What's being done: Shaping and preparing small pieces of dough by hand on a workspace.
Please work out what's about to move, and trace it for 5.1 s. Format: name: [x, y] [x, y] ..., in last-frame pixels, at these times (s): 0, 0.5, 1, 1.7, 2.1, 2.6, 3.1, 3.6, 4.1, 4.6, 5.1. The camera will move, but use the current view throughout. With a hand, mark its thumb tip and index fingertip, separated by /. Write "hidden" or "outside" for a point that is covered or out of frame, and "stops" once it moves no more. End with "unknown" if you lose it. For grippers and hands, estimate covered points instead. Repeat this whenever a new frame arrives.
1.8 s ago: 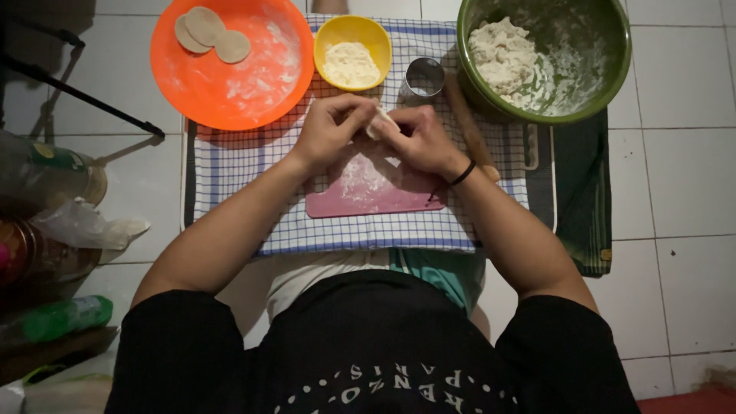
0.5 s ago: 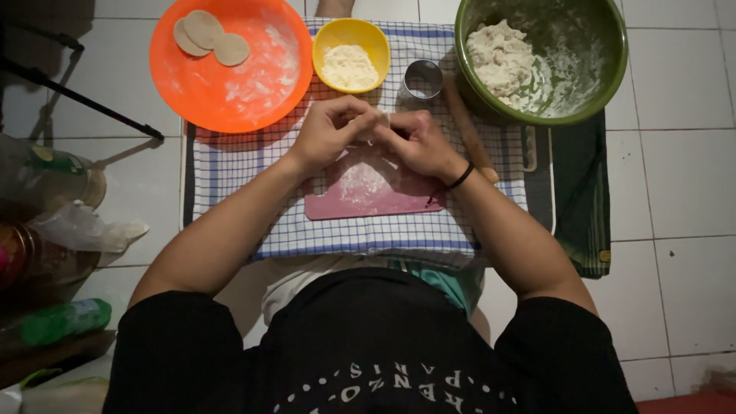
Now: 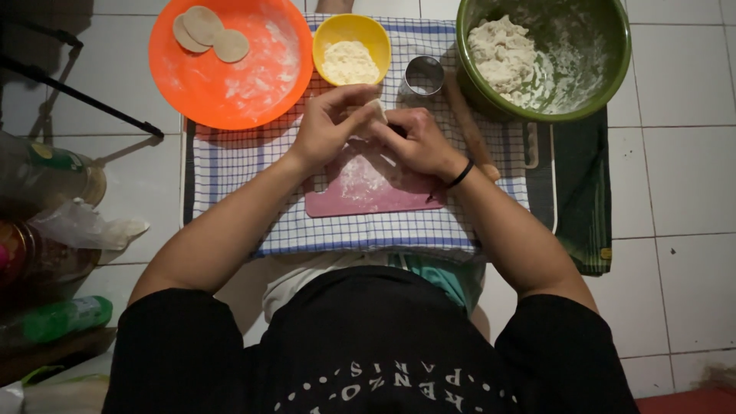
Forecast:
left hand: [379, 109]/[379, 88] [377, 115]/[379, 107] [374, 104]/[376, 87] [375, 107]/[376, 100] [380, 120]/[385, 107] [374, 109]/[381, 108] [367, 99]/[370, 95] [378, 116]/[378, 117] [379, 118]/[383, 113] [378, 116]/[385, 107] [366, 96]/[368, 92]
right hand: [370, 127]/[387, 146] [372, 126]/[388, 150] [370, 122]/[384, 142] [367, 133]/[385, 145] [372, 127]/[387, 146] [371, 127]/[388, 146] [368, 128]/[387, 145] [368, 135]/[388, 146] [370, 134]/[379, 141] [370, 131]/[381, 140] [368, 127]/[372, 128]

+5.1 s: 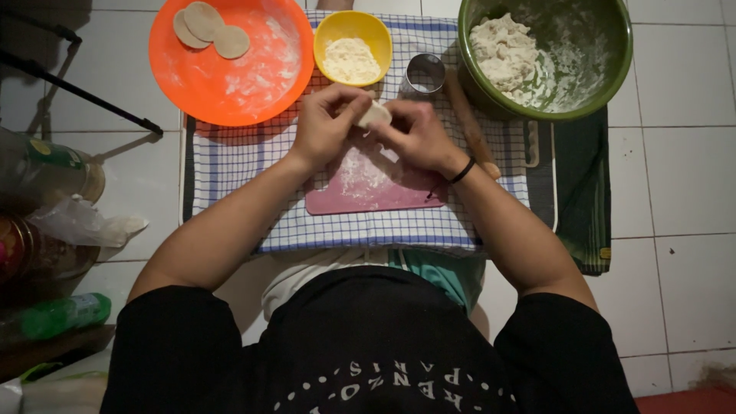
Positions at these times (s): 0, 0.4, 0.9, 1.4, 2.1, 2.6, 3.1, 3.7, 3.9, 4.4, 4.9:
hand-shaped dough wrapper: [374, 115] [382, 108] [378, 103] [376, 112] [381, 102] stops
left hand: [367, 95]/[369, 92] [377, 106]/[375, 100] [377, 103]/[374, 92] [382, 108]/[378, 106] [378, 121]/[380, 96] [372, 116]/[375, 98] [371, 114]/[373, 111] [372, 113]/[372, 104] stops
right hand: [369, 126]/[373, 127] [377, 111]/[382, 115] [378, 108]/[380, 108] [380, 111]/[381, 109] [385, 110]/[386, 102] [387, 107]/[383, 104] [384, 111]/[386, 110] [385, 109]/[381, 100] [382, 111]/[381, 108] [382, 116]/[379, 102] [376, 120]/[374, 98]

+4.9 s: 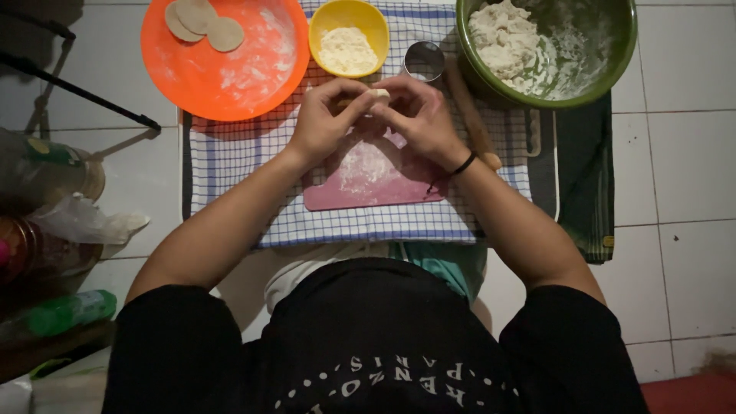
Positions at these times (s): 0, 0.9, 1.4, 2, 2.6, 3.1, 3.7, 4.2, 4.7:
hand-shaped dough wrapper: [379, 95] [384, 99] [377, 107] [378, 110] [382, 119] [378, 109] [376, 102] stops
left hand: [370, 103]/[374, 96] [377, 99]/[378, 95] [369, 101]/[370, 96] [381, 112]/[382, 106] [379, 112]/[381, 107] [371, 97]/[374, 96] [368, 93]/[369, 88] [364, 88]/[366, 88] [368, 93]/[368, 88]
right hand: [376, 113]/[373, 90] [373, 113]/[374, 103] [369, 119]/[373, 116] [370, 124]/[382, 130] [368, 127]/[388, 137] [367, 124]/[386, 130] [361, 116]/[383, 132] [368, 113]/[375, 125] [367, 114]/[382, 134]

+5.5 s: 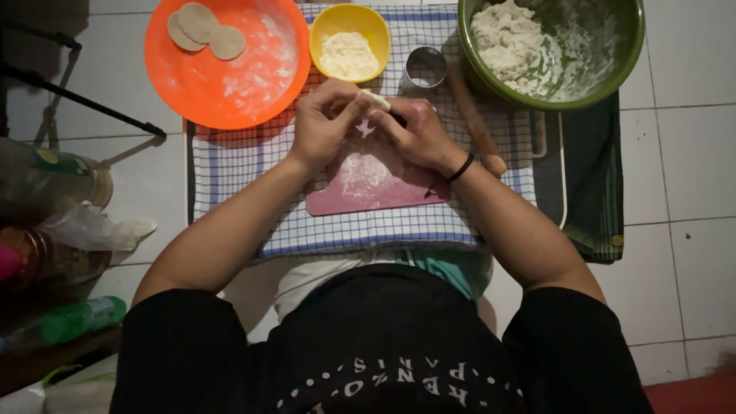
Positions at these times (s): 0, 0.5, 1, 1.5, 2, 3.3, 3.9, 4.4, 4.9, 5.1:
hand-shaped dough wrapper: [375, 101] [374, 108] [376, 111] [374, 116] [382, 116] [373, 111] [372, 108] [371, 106] stops
left hand: [367, 96]/[366, 98] [372, 102]/[374, 99] [372, 102]/[370, 101] [379, 116]/[376, 112] [373, 108]/[373, 118] [378, 110]/[380, 102] [373, 102]/[374, 103] [371, 101]/[372, 98] [366, 96]/[367, 96] [367, 93]/[368, 94]
right hand: [370, 114]/[382, 132] [365, 123]/[380, 136] [359, 128]/[378, 136] [369, 129]/[386, 144] [367, 129]/[385, 142] [367, 132]/[388, 147] [372, 118]/[381, 143] [375, 110]/[383, 135] stops

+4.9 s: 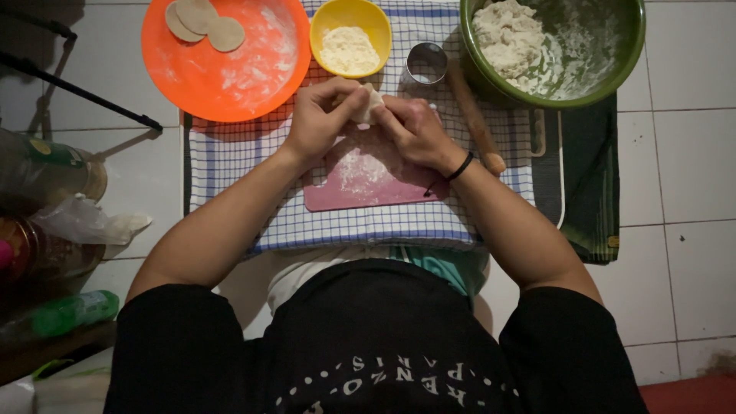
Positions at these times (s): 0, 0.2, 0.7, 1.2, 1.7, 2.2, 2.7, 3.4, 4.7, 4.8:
hand-shaped dough wrapper: [368, 105] [367, 104] [369, 106] [368, 108] [372, 106] [374, 111] [376, 106] [376, 118] [372, 111] [378, 115]
left hand: [368, 93]/[369, 92] [368, 90]/[369, 91] [369, 97]/[368, 101] [369, 95]/[369, 101] [374, 103]/[372, 106] [378, 106]/[375, 110] [372, 96]/[370, 85] [374, 112]/[372, 105] [380, 119]/[380, 96] [377, 116]/[378, 106]
right hand: [375, 108]/[385, 131] [377, 105]/[384, 132] [378, 110]/[387, 131] [372, 115]/[393, 137] [364, 121]/[388, 135] [367, 127]/[389, 140] [367, 122]/[386, 135] [369, 126]/[384, 139] [370, 133]/[390, 140] [368, 136]/[391, 143]

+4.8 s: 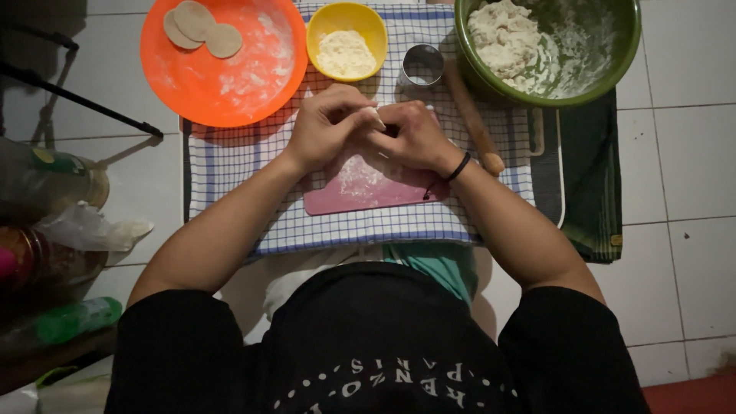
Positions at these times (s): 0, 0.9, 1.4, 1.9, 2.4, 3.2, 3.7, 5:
hand-shaped dough wrapper: [375, 116] [374, 116] [370, 113] [371, 110] [370, 109] [366, 104] [366, 113] [366, 115]
left hand: [374, 117]/[375, 108] [370, 111]/[372, 103] [375, 119]/[373, 103] [370, 107]/[367, 105] [372, 106]/[368, 106] [369, 105]/[366, 106] [377, 116]/[373, 105] [363, 97]/[363, 89]
right hand: [366, 138]/[388, 143] [362, 129]/[384, 140] [362, 126]/[380, 137] [361, 127]/[378, 132] [365, 120]/[376, 126] [362, 123]/[376, 134] [364, 135]/[377, 142] [369, 112]/[381, 138]

